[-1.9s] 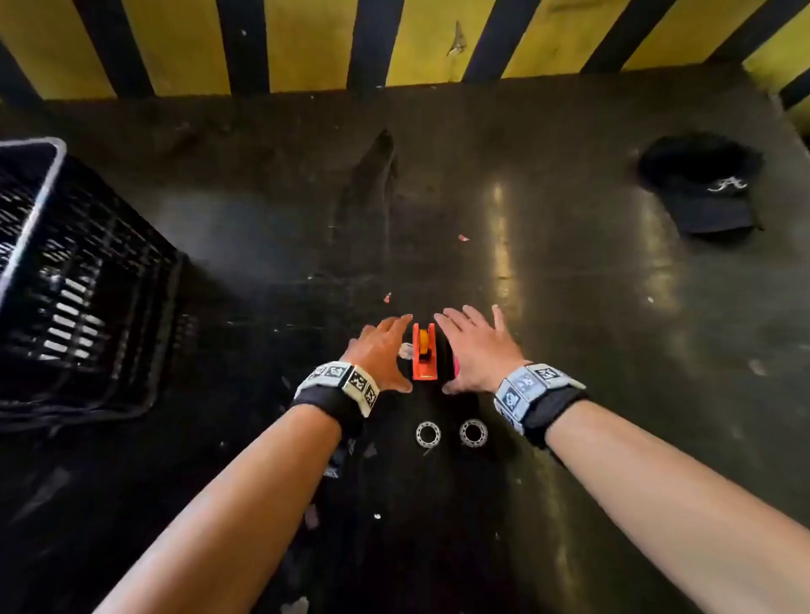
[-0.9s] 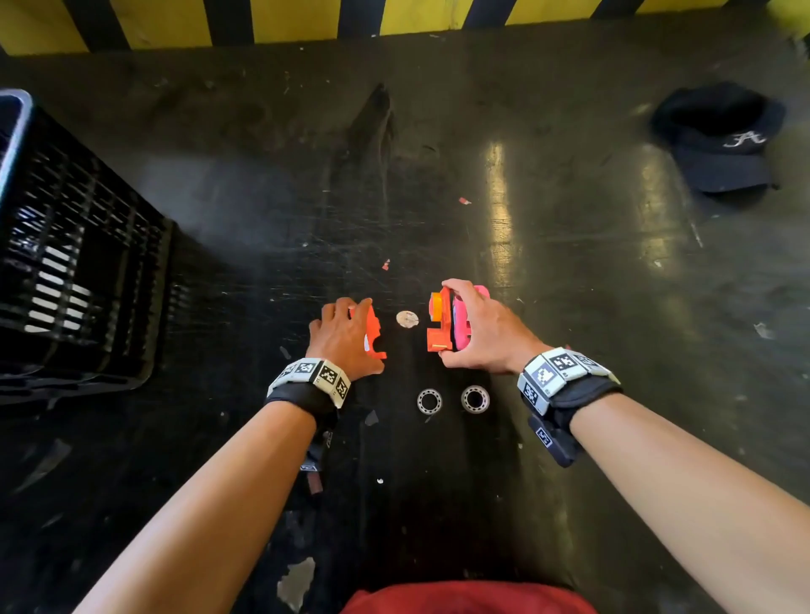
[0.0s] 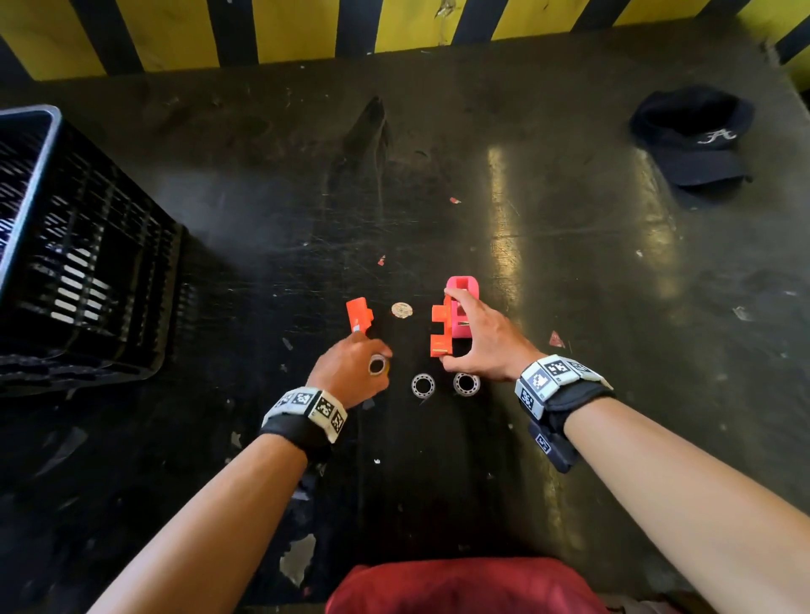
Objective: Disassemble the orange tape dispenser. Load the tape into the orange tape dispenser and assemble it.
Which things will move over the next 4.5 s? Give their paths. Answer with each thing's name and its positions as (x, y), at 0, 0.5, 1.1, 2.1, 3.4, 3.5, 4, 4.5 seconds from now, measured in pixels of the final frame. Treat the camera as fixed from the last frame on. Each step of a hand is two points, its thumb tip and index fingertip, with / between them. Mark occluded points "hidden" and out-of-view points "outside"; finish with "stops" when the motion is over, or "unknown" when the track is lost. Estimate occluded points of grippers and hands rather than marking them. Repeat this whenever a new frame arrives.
orange dispenser side cover: (359, 315) (359, 315) (359, 315) (361, 318) (421, 312) (420, 312) (421, 319) (424, 325)
white tape roll: (423, 385) (423, 387) (426, 328) (435, 311) (433, 303) (433, 304) (434, 307) (436, 312)
left hand: (384, 374)/(389, 353) (416, 395)/(441, 372) (421, 337)/(424, 315) (376, 348)/(362, 290) (426, 349)/(422, 286) (426, 350)/(422, 288) (421, 346)/(422, 292) (425, 345)/(426, 297)
right hand: (442, 364)/(447, 292) (449, 370)/(457, 298) (439, 371)/(444, 301) (437, 354)/(436, 299) (435, 346)/(433, 291) (435, 347)/(433, 291) (438, 346)/(434, 295) (444, 351)/(436, 302)

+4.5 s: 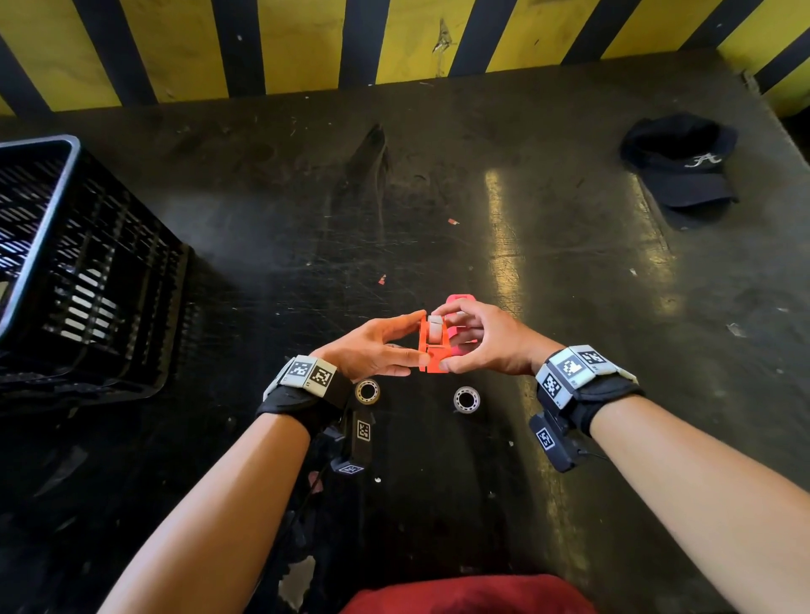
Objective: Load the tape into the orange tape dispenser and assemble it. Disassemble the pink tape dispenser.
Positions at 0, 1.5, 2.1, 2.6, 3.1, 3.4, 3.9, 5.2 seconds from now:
orange tape dispenser body: (439, 348) (434, 347) (439, 350) (443, 343) (438, 352) (436, 349) (424, 318) hidden
orange dispenser side cover: (424, 342) (418, 355) (423, 360) (424, 357) (424, 344) (422, 345) (411, 314) hidden
white tape roll: (435, 329) (431, 327) (439, 329) (438, 332) (436, 335) (432, 339) (420, 309) hidden
left hand: (425, 362)/(425, 315) (430, 326)/(428, 315) (436, 336)/(436, 333) (426, 380)/(436, 367) (433, 370)/(434, 318) (427, 382)/(431, 307) (424, 355)/(415, 276) (460, 322)/(459, 294)
right hand: (444, 367)/(435, 319) (432, 373)/(434, 304) (436, 378)/(440, 307) (439, 376)/(442, 308) (440, 378)/(440, 307) (440, 382)/(438, 311) (423, 351)/(428, 290) (459, 349)/(461, 282)

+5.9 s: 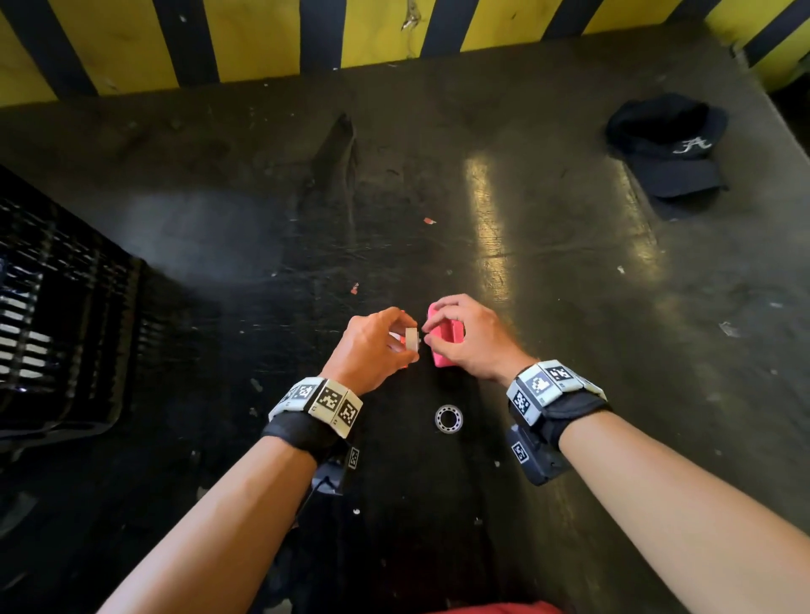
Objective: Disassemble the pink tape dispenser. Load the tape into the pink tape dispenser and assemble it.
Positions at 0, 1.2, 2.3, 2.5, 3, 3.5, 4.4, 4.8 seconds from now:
pink tape dispenser: (444, 335) (447, 335) (447, 335) (447, 335) (443, 331) (433, 349) (428, 354) (426, 355)
white tape roll: (448, 418) (449, 419) (440, 388) (436, 384) (422, 342) (433, 338) (430, 343) (427, 343)
white tape roll: (411, 339) hidden (400, 419) stops
small clear tape spindle: (423, 333) (468, 384) (449, 383) hidden hidden hidden hidden hidden
left hand: (412, 358)/(411, 328) (451, 438)/(457, 391) (438, 397)/(436, 372) (435, 393)/(435, 367) (420, 350)/(423, 326) (431, 350)/(430, 323) (421, 332)/(417, 318) (424, 356)/(426, 337)
right hand: (427, 342)/(425, 332) (470, 386)/(476, 385) (447, 386)/(448, 387) (457, 378)/(456, 366) (448, 374)/(442, 298) (433, 392)/(428, 311) (426, 397)/(431, 328) (425, 398)/(426, 329)

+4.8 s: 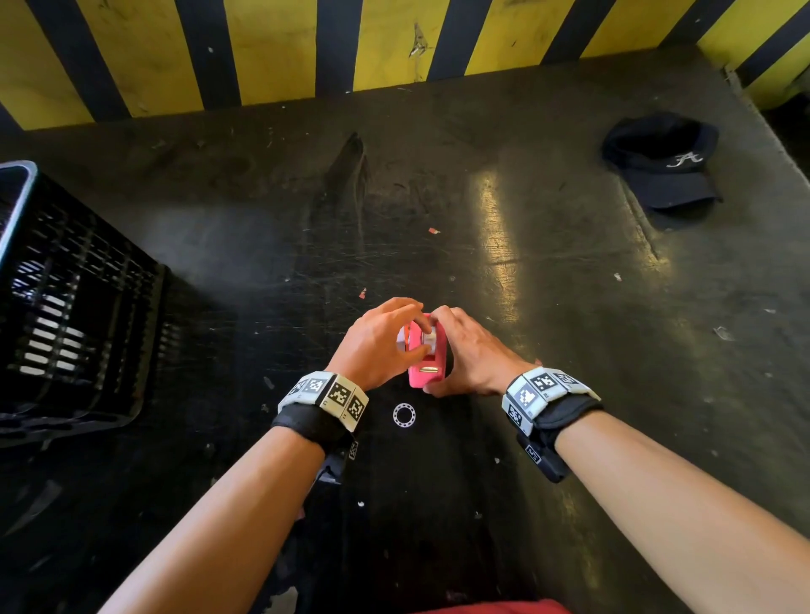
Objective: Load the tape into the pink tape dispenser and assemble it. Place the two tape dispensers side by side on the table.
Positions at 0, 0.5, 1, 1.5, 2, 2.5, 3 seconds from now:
pink tape dispenser: (428, 352) (432, 349) (434, 340) (440, 336) stops
yellow tape roll: (350, 414) (350, 414) (350, 414) (350, 414) (350, 417) (321, 382) (315, 347)
white tape roll: (429, 341) (434, 336) (435, 331) (440, 329) stops
white tape roll: (404, 415) (404, 415) (404, 415) (404, 415) (404, 415) (370, 394) (351, 346)
left hand: (426, 352)/(428, 334) (432, 352)/(430, 351) (430, 370)/(436, 368) (357, 374)/(372, 365) (358, 437)/(361, 395) (334, 390)/(332, 363) (330, 357)/(322, 329)
right hand: (427, 393)/(429, 328) (431, 388)/(437, 330) (428, 380)/(437, 319) (444, 375)/(439, 301) (407, 407)/(406, 368) (374, 411)/(359, 385) (351, 359)/(342, 330)

